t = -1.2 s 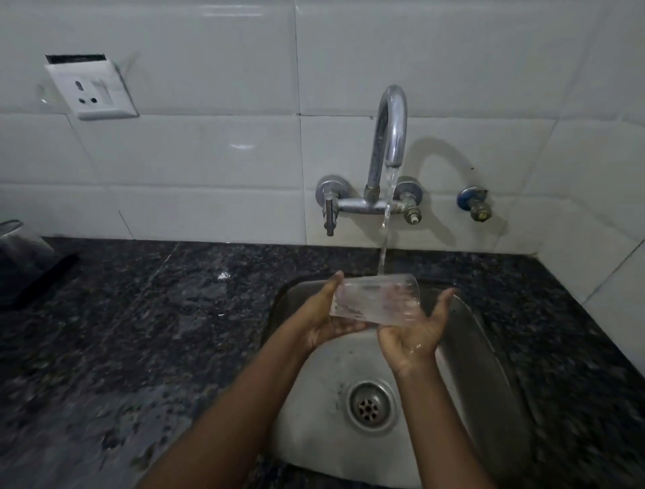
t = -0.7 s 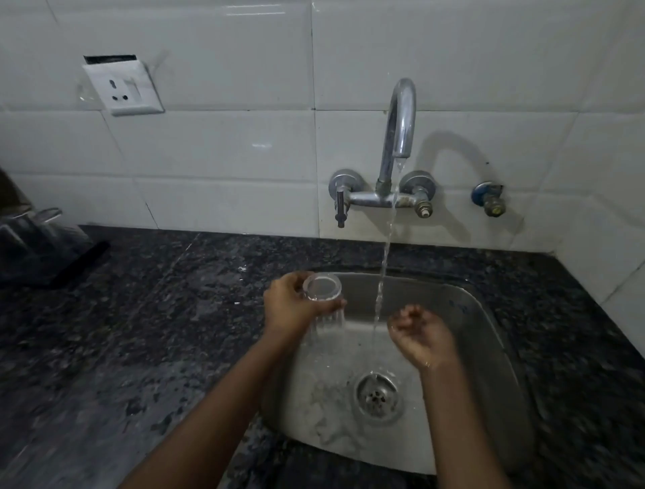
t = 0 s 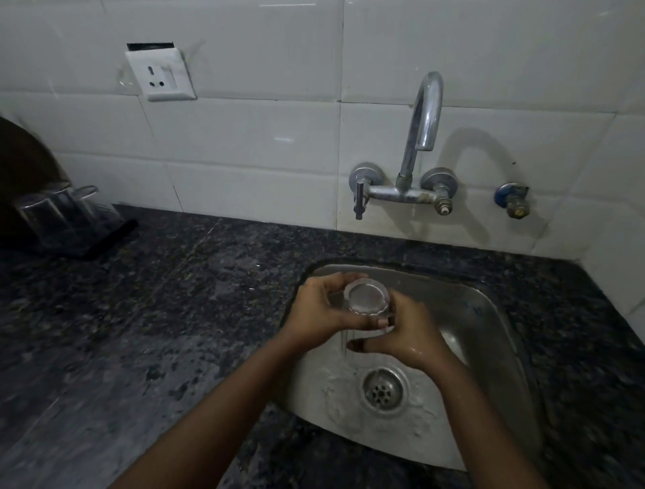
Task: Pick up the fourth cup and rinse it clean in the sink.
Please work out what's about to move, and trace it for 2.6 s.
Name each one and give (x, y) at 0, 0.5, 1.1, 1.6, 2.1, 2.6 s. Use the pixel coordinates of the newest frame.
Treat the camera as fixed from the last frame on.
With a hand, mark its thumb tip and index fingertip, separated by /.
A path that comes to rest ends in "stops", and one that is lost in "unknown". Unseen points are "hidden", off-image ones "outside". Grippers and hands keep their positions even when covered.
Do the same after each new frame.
clear ribbed drinking glass: (365, 315) (158, 235) (21, 209) (35, 215) (35, 214) (30, 214)
left hand: (381, 324)/(371, 282) (151, 300)/(153, 297) (25, 298)/(18, 303) (18, 295)/(20, 298) (18, 295)/(25, 300) (15, 291)/(29, 298)
right hand: (349, 350)/(361, 297) (176, 254)/(205, 233) (28, 220)/(75, 206) (43, 226)/(75, 206) (42, 227)/(79, 211) (73, 281)/(95, 269)

